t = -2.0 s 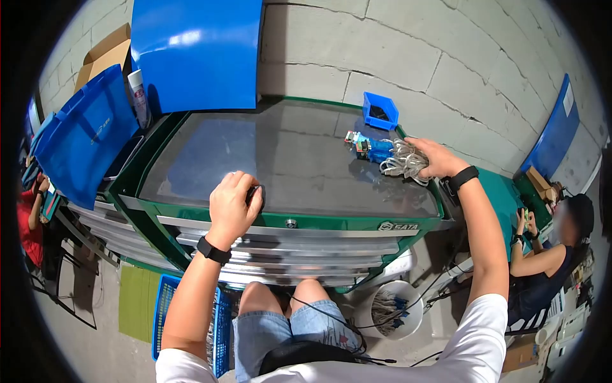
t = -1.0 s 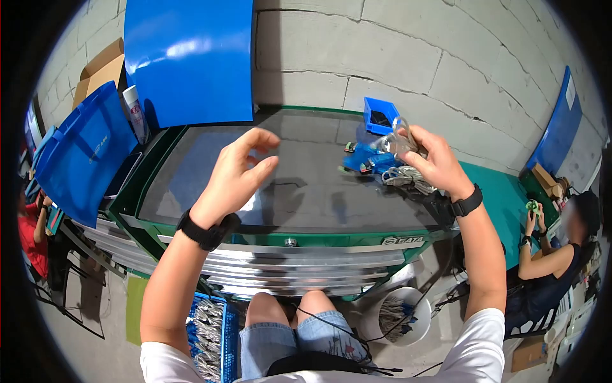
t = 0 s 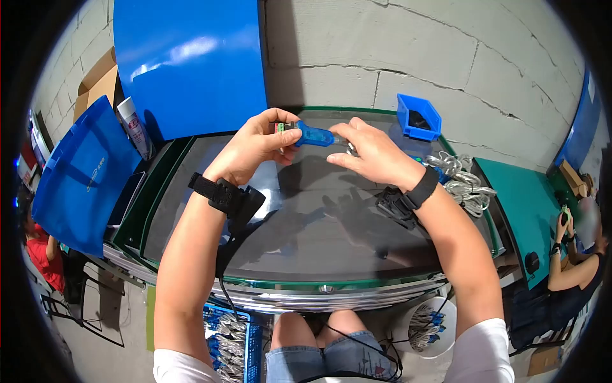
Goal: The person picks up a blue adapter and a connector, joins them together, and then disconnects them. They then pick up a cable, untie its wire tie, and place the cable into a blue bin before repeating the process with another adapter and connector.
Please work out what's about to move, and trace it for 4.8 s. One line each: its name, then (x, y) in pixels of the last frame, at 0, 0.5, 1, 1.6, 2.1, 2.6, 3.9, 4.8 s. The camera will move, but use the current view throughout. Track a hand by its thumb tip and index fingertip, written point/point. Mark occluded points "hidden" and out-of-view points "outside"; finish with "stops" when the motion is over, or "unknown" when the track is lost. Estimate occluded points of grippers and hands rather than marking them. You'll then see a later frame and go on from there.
blue adapter with coiled silver cable: (318, 137) (320, 129) (326, 130) (308, 166) (315, 162) (318, 157) (331, 148) (322, 134)
green and red terminal connector: (286, 130) (288, 123) (295, 125) (288, 144) (298, 135) (301, 135) (310, 151) (290, 129)
left hand: (301, 131)/(298, 127) (290, 128)/(295, 107) (292, 137)/(298, 106) (283, 119)/(271, 146) (285, 120)/(275, 139) (274, 125)/(285, 133) (304, 172)/(303, 137) (296, 132)/(293, 119)
right hand: (334, 159)/(335, 137) (329, 156)/(334, 126) (335, 143)/(333, 122) (313, 174)/(303, 186) (319, 165)/(310, 183) (324, 160)/(308, 171) (340, 151)/(330, 134) (328, 149)/(331, 123)

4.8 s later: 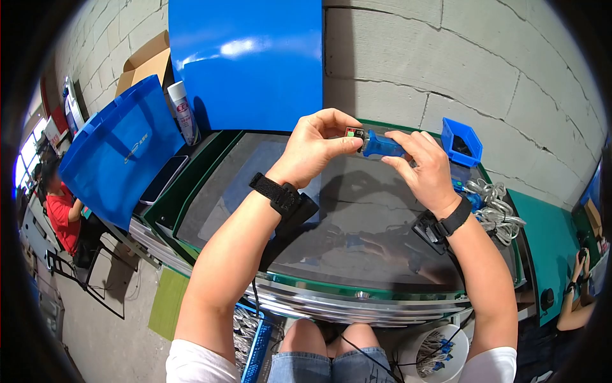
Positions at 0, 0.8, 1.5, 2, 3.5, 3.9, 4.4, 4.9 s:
blue adapter with coiled silver cable: (384, 146) (398, 140) (392, 152) (393, 152) (387, 146) (388, 146) (379, 140) (385, 151)
green and red terminal connector: (356, 137) (355, 132) (362, 140) (367, 149) (362, 136) (362, 137) (329, 121) (309, 107)
left hand: (362, 141)/(360, 128) (354, 129)/(354, 114) (361, 139)/(365, 119) (362, 143)/(371, 124) (361, 137)/(359, 122) (365, 143)/(359, 128) (358, 130)/(354, 116) (335, 110)/(337, 101)
right hand: (386, 161)/(393, 137) (396, 154)/(405, 133) (389, 166)/(390, 137) (389, 164)/(389, 135) (389, 162)/(394, 134) (390, 160)/(395, 133) (387, 164)/(404, 116) (398, 154)/(394, 126)

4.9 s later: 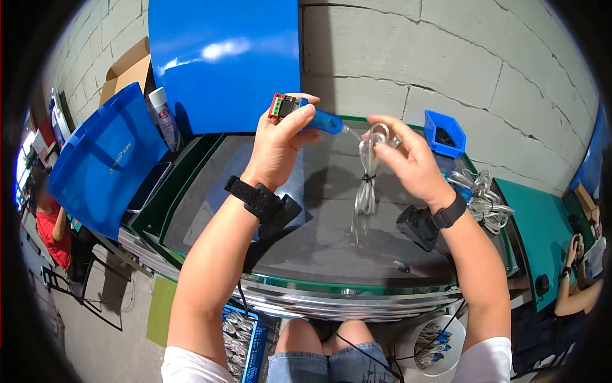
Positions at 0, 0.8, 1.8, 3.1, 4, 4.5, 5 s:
blue adapter with coiled silver cable: (361, 146) (354, 163) (348, 162) (336, 163) (334, 159) (330, 153) (328, 147)
green and red terminal connector: (282, 106) (268, 104) (254, 132) (261, 118) (291, 123) (278, 121) (266, 119)
left hand: (308, 107)/(311, 99) (326, 115)/(325, 119) (343, 159)/(352, 149) (353, 155)/(349, 137) (354, 160)/(352, 145) (349, 158)/(345, 141) (346, 153)/(339, 129)
right hand: (375, 148)/(370, 120) (372, 147)/(357, 127) (369, 158)/(368, 142) (364, 165)/(360, 146) (378, 134)/(380, 156) (377, 136)/(377, 153) (375, 145)/(369, 140)

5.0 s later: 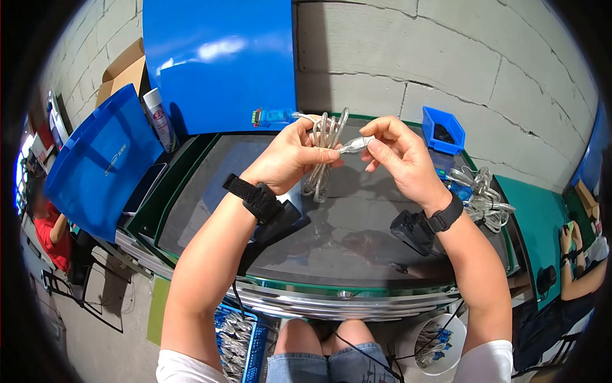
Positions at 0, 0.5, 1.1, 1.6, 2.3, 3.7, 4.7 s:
blue adapter with coiled silver cable: (321, 146) (327, 150) (328, 125) (323, 134) (324, 140) stops
green and red terminal connector: (257, 118) (269, 124) (247, 161) hidden hidden hidden hidden
left hand: (340, 151)/(333, 126) (346, 156)/(343, 137) (338, 136)/(338, 126) (347, 170)/(342, 136) (340, 163)/(340, 142) (331, 152)/(331, 136) (338, 132)/(336, 140)
right hand: (370, 142)/(364, 137) (370, 138)/(366, 133) (359, 159)/(350, 142) (354, 160)/(342, 148) (356, 163)/(340, 152) (362, 152)/(349, 164) (361, 159)/(345, 177)

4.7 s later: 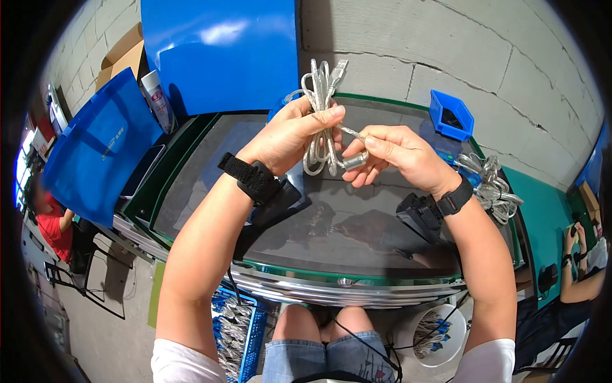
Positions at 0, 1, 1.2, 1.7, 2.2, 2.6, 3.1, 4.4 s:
blue adapter with coiled silver cable: (321, 116) (150, 289) (175, 310) (201, 315) (224, 329) (234, 322) hidden hidden
left hand: (342, 106)/(339, 115) (173, 293)/(161, 255) (195, 311)/(193, 309) (213, 317)/(207, 315) (237, 333)/(231, 328) (245, 328)/(245, 321) (249, 316)/(249, 313) (134, 239)/(126, 229)
right hand: (367, 136)/(349, 156) (356, 154)/(356, 162) (356, 154)/(354, 160) (355, 157)/(352, 159) (354, 162)/(351, 163) (356, 162)/(353, 162) (365, 157)/(361, 158) (462, 105)/(452, 96)

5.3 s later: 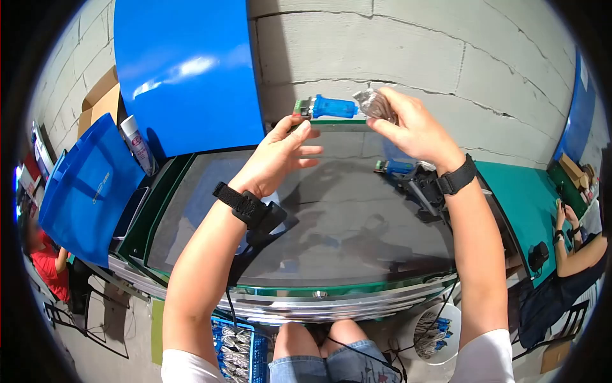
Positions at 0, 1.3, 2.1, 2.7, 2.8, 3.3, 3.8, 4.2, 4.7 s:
blue adapter with terminal connector and silver cable: (342, 107) (329, 145) (325, 162) (334, 173) (333, 174) (330, 171) (321, 148) (318, 145) (318, 150)
left hand: (307, 122)/(313, 120) (304, 147)/(305, 130) (286, 130)/(292, 154) (297, 167)/(314, 158) (302, 174)/(316, 160) (304, 177)/(316, 158) (296, 152)/(302, 133) (295, 142)/(300, 126) (297, 137)/(300, 133)
right hand: (373, 121)/(383, 113) (335, 158)/(330, 140) (336, 160)/(325, 160) (326, 183)/(318, 167) (325, 184)/(318, 169) (328, 177)/(322, 161) (335, 160)/(325, 138) (334, 160)/(319, 131) (329, 165)/(319, 138)

